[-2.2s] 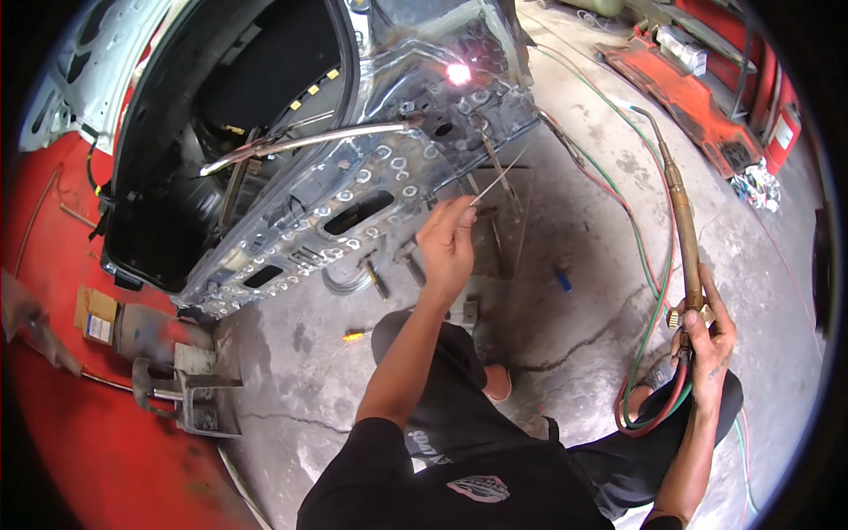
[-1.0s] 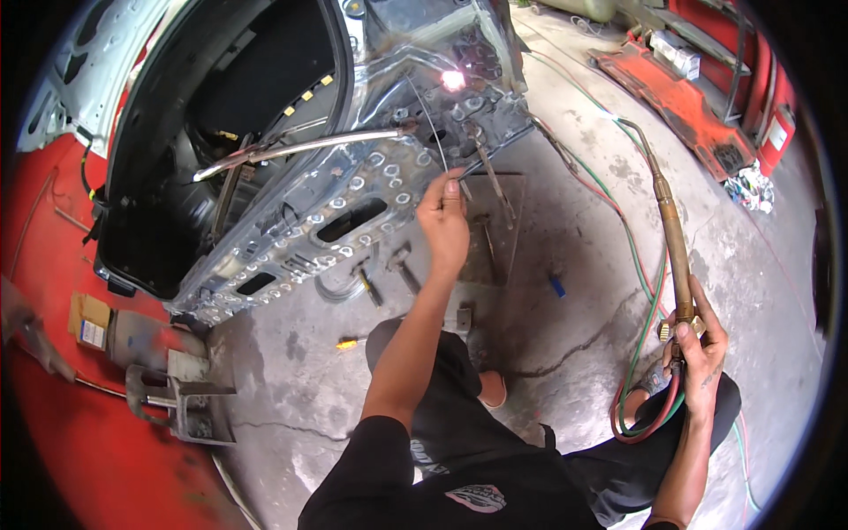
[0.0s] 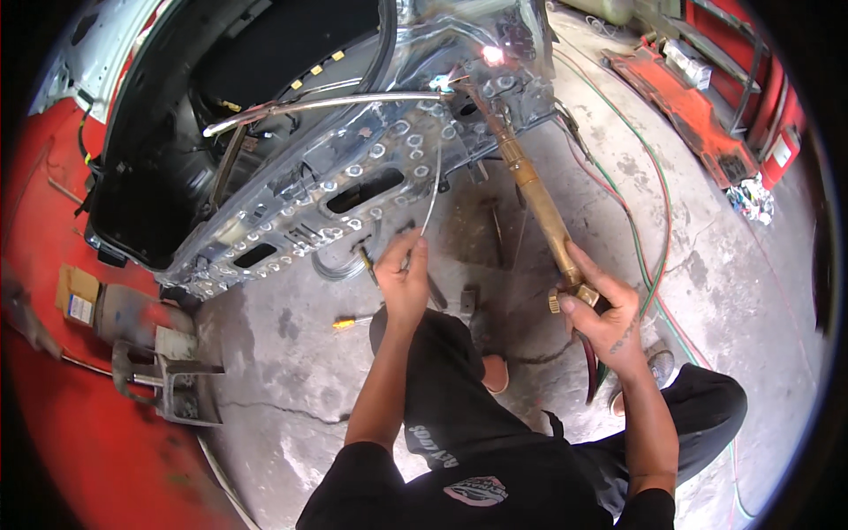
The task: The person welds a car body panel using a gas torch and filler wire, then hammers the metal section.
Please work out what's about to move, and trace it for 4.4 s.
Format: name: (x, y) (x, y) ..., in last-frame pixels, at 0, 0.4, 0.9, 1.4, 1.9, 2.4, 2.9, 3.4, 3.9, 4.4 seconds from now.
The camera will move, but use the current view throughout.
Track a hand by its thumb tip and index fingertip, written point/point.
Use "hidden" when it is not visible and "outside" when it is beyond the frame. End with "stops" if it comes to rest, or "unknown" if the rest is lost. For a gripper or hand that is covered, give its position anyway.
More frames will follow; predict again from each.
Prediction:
thin filler wire: (435, 192) (414, 184) (414, 171) (417, 163) (420, 163) stops
left hand: (424, 244)/(423, 234) (410, 230)/(412, 221) (409, 217)/(417, 210) (412, 206)/(418, 199) (412, 205)/(417, 197) stops

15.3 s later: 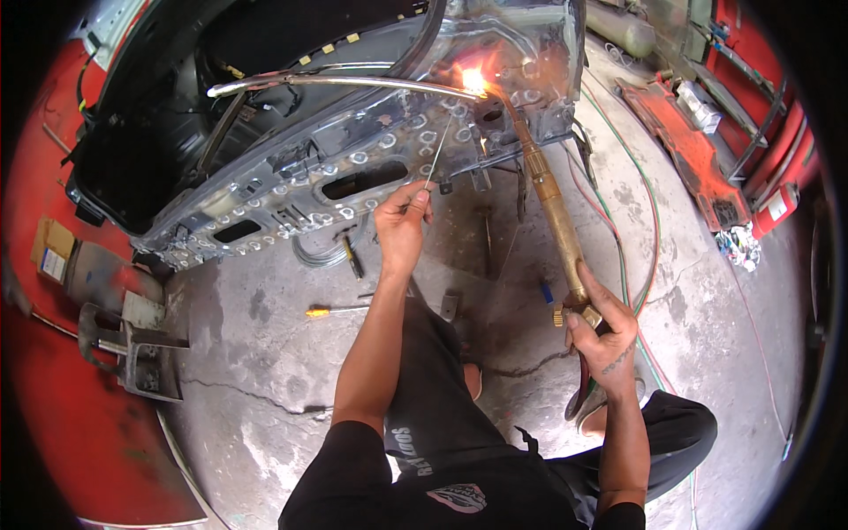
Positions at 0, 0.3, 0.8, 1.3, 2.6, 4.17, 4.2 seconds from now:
brass gas welding torch: (550, 201) (550, 200) (549, 210) (526, 317) (465, 308) (510, 299) (510, 300)
thin filler wire: (440, 148) (440, 149) (432, 180) (541, 272) hidden hidden hidden
small dark body hammer: (488, 236) (488, 236) (488, 236) (488, 236) (526, 267) (526, 116) (527, 118)
left hand: (426, 191)/(433, 185) (427, 191)/(434, 185) (423, 220)/(431, 215) (514, 301)/(521, 311) (463, 296)/(471, 310) (516, 301)/(517, 313) (515, 302)/(516, 313)
right hand: (571, 322)/(579, 267) (572, 320)/(579, 265) (568, 331)/(578, 279) (518, 389)/(535, 350) (518, 309)/(521, 305) (528, 137)/(544, 129) (528, 136)/(543, 128)

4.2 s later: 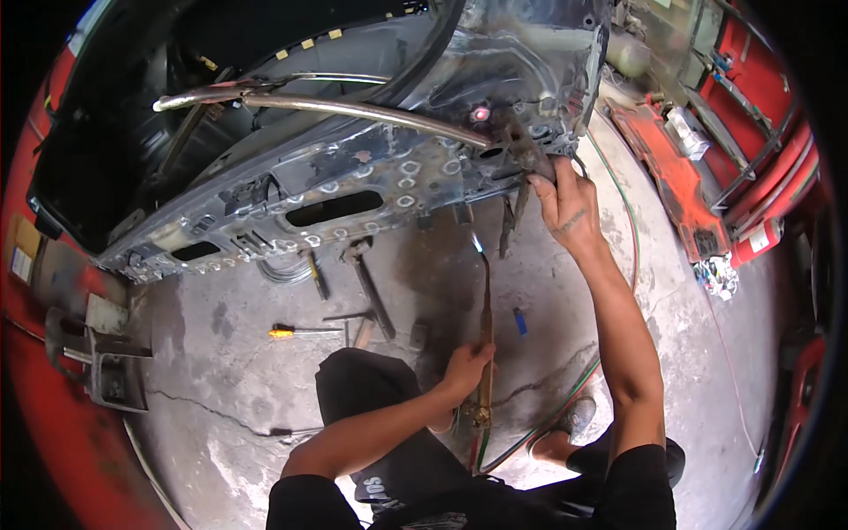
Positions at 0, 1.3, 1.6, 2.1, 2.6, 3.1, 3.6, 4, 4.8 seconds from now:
brass gas welding torch: (486, 341) (496, 340) (482, 351) (477, 345) (510, 362) (584, 348) (599, 299) (591, 291) (586, 290)
thin filler wire: hidden hidden hidden hidden (476, 427) (454, 311) (414, 260) (424, 226) (425, 196)
small dark body hammer: (530, 155) (530, 132) (577, 236) (498, 347) (510, 352) stops
left hand: (492, 344)/(492, 354) (500, 344)/(499, 356) (485, 348)/(486, 361) (482, 339)/(483, 349) (505, 356)/(507, 365) (433, 358)/(446, 349) (403, 318)/(404, 305) (401, 281)/(402, 270) (403, 247)/(406, 237)
right hand: (529, 178)/(547, 170) (544, 167)/(540, 122) (562, 262)/(578, 233) (508, 359)/(516, 343) (494, 437)/(514, 398) (575, 457)/(600, 391) (587, 418)/(615, 346) (589, 405)/(609, 338) (582, 399)/(602, 335)

